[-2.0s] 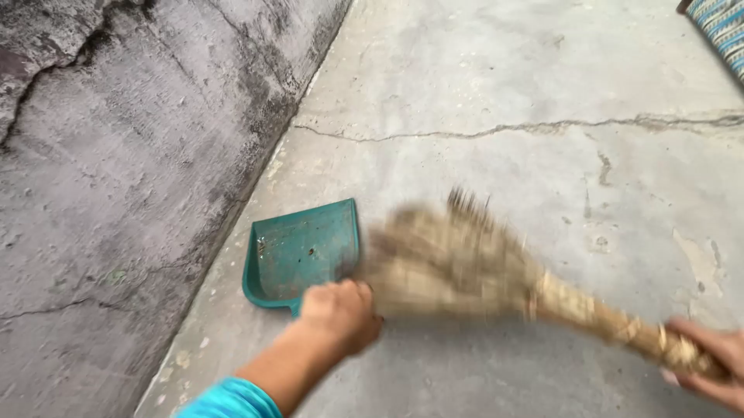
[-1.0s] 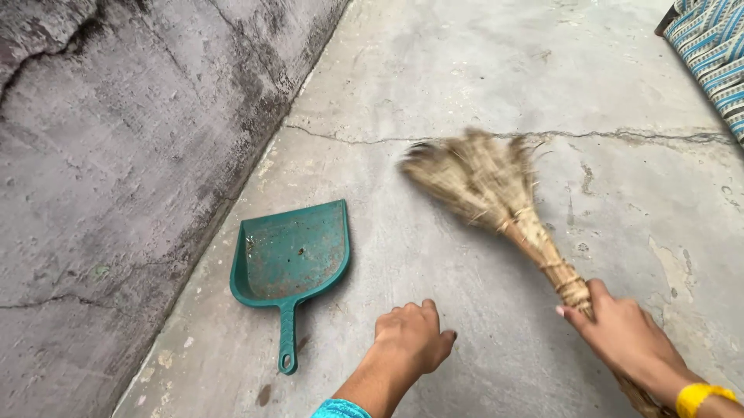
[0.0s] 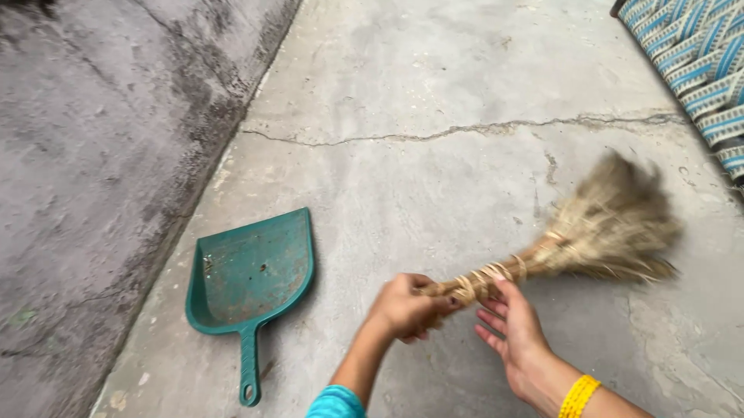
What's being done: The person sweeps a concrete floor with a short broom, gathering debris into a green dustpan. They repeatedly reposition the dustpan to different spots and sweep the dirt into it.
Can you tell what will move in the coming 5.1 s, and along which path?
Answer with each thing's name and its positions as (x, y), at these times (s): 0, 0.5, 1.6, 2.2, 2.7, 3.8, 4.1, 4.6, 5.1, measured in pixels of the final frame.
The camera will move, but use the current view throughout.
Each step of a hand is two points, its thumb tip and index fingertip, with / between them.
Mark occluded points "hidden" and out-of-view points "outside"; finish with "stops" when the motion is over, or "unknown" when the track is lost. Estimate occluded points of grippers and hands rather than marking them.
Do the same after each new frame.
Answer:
short straw broom: (552, 252) (563, 204) (507, 175) (393, 132) (457, 171) (620, 168) (526, 130) (495, 128) (494, 140)
left hand: (454, 305)/(444, 301) (462, 294)/(448, 279) (418, 228)/(401, 219) (338, 203)/(322, 204) (381, 231)/(359, 228) (520, 232)/(507, 216) (504, 223)/(495, 210) (445, 205)/(436, 201) (448, 215)/(439, 206)
right hand: (503, 279)/(496, 291) (504, 260)/(486, 264) (495, 239)/(505, 250) (408, 208)/(415, 217) (456, 228)/(461, 233) (549, 211)/(540, 218) (519, 178)/(520, 192) (469, 189)/(464, 193) (462, 186)/(464, 197)

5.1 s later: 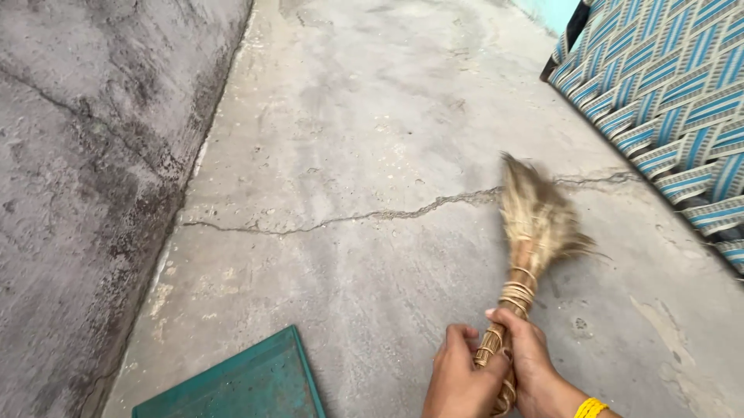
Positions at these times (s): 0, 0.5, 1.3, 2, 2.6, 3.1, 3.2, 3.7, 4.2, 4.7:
short straw broom: (527, 255) (640, 265) (451, 195) (628, 198) (468, 220) (501, 205) (536, 193) (586, 178) (455, 221) (450, 231)
left hand: (499, 359)/(475, 339) (543, 310)/(529, 303) (429, 280)/(420, 274) (564, 252)/(557, 252) (502, 302)/(492, 307) (503, 271)/(475, 277) (524, 263)/(495, 272) (539, 263)/(538, 275) (441, 264)/(439, 272) (469, 252)/(477, 266)
right hand: (495, 309)/(498, 320) (552, 285)/(554, 307) (422, 252)/(427, 257) (559, 238)/(562, 249) (481, 291)/(489, 289) (498, 273)/(501, 271) (515, 256)/(521, 256) (556, 221)/(560, 227) (484, 281)/(481, 274) (501, 291)/(496, 261)

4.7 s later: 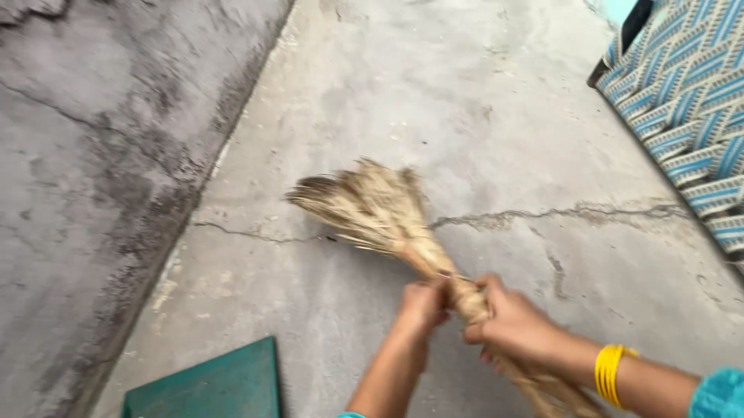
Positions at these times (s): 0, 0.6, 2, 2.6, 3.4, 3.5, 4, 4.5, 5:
short straw broom: (421, 252) (383, 273) (249, 270) (333, 210) (314, 305) (328, 310) (336, 316) (341, 332) (366, 300)
green plastic dustpan: (215, 389) (215, 389) (215, 389) (215, 389) (215, 389) (215, 389) (215, 389) outside (167, 320)
left hand: (442, 277)/(452, 290) (409, 305)/(416, 322) (255, 297)/(288, 292) (322, 291)/(331, 299) (342, 327)/(359, 336) (345, 336)/(366, 349) outside outside outside
right hand: (457, 331)/(465, 292) (405, 332)/(409, 322) (289, 344)/(289, 337) (361, 259)/(365, 258) (354, 401)/(356, 354) (360, 389)/(365, 360) (370, 392)/(379, 363) (365, 398)/(379, 379) (383, 367)/(398, 356)

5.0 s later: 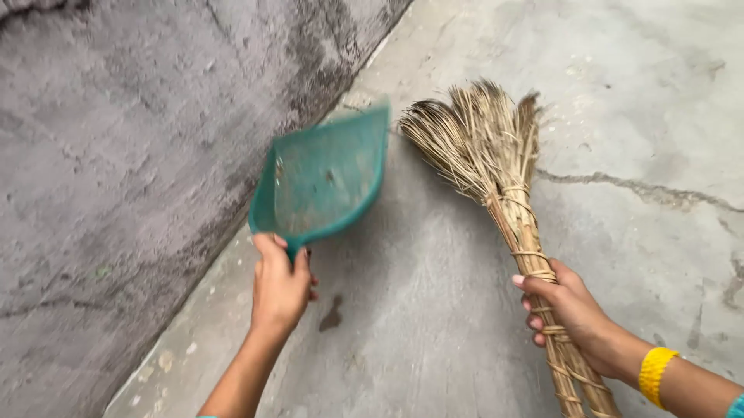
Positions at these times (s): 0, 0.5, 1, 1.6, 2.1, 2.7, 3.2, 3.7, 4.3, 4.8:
short straw broom: (515, 215) (395, 321) (552, 202) (622, 210) (719, 191) (610, 230) (708, 218) (588, 190) (495, 224) (493, 235)
green plastic dustpan: (320, 183) (360, 121) (373, 141) (374, 168) (429, 214) (449, 199) (440, 207) (403, 212) (383, 216) (375, 227)
left hand: (306, 251)/(283, 244) (347, 184)/(320, 176) (359, 196)/(337, 191) (372, 212)/(347, 207) (394, 240)/(374, 216) (429, 221)/(411, 229) (396, 223)/(385, 214) (356, 245)/(349, 229) (337, 252)/(329, 237) (327, 261)/(320, 248)
right hand: (514, 276)/(525, 276) (475, 375)/(468, 351) (565, 249)/(580, 247) (678, 286)/(688, 281) (695, 237)/(690, 251) (644, 283)/(654, 289) (695, 287)/(708, 286) (619, 286)/(628, 268) (563, 349)/(565, 314) (552, 338)/(557, 305)

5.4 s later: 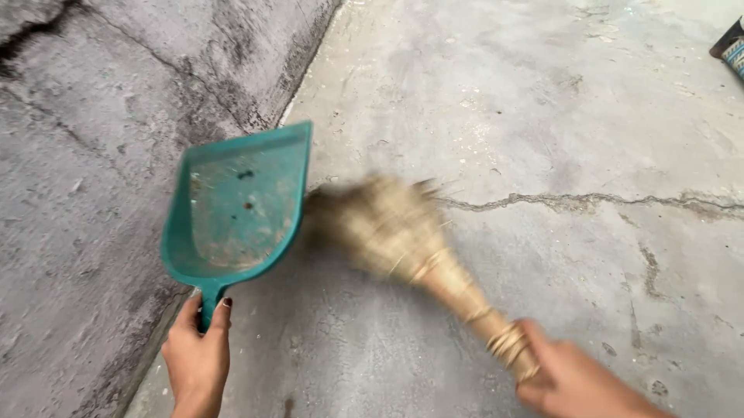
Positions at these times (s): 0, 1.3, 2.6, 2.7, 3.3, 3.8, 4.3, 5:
short straw broom: (436, 269) (500, 258) (565, 198) (601, 187) (476, 234) (474, 244) (526, 227) (461, 236)
green plastic dustpan: (237, 211) (300, 220) (415, 225) (398, 228) (366, 252) (353, 257) (360, 260) (259, 175)
left hand: (227, 304)/(203, 298) (289, 307)/(275, 303) (366, 274)/(356, 258) (349, 277)/(338, 262) (321, 302)/(311, 289) (306, 312)/(297, 296) (307, 313)/(301, 301) (254, 254)/(230, 247)
right hand: (520, 383)/(513, 335) (599, 347)/(603, 320) (666, 315)/(653, 261) (658, 283)/(652, 256) (582, 339)/(567, 281) (554, 338)/(551, 293) (575, 322)/(575, 289) (553, 321)/(558, 296)

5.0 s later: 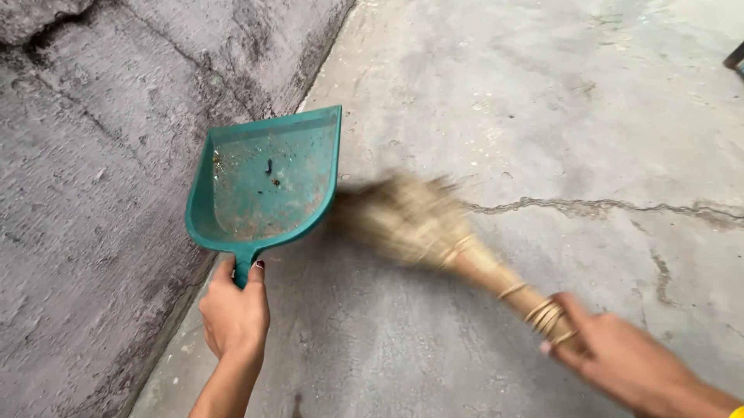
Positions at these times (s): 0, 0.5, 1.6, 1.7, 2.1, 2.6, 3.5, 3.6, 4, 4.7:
short straw broom: (465, 255) (365, 302) (575, 218) (557, 221) (435, 265) (462, 234) (369, 308) (363, 272) (459, 192) (530, 279)
green plastic dustpan: (266, 186) (259, 222) (341, 252) (348, 256) (325, 269) (276, 232) (263, 203) (260, 201) (277, 213) (293, 229)
left hand: (258, 266)/(233, 257) (245, 300)/(219, 291) (303, 316)/(289, 298) (307, 318)/(297, 302) (299, 330)/(286, 310) (253, 315)/(233, 298) (265, 290)/(242, 280) (264, 289)/(241, 280) (269, 292)/(248, 281) (359, 261)/(318, 239)
right hand: (555, 346)/(559, 320) (459, 348)/(446, 313) (603, 281)/(626, 288) (578, 288)/(600, 289) (505, 340)/(515, 307) (528, 315)/(544, 290) (482, 343)/(454, 315) (451, 322)/(436, 285) (512, 256)/(522, 232) (651, 374)/(654, 359)

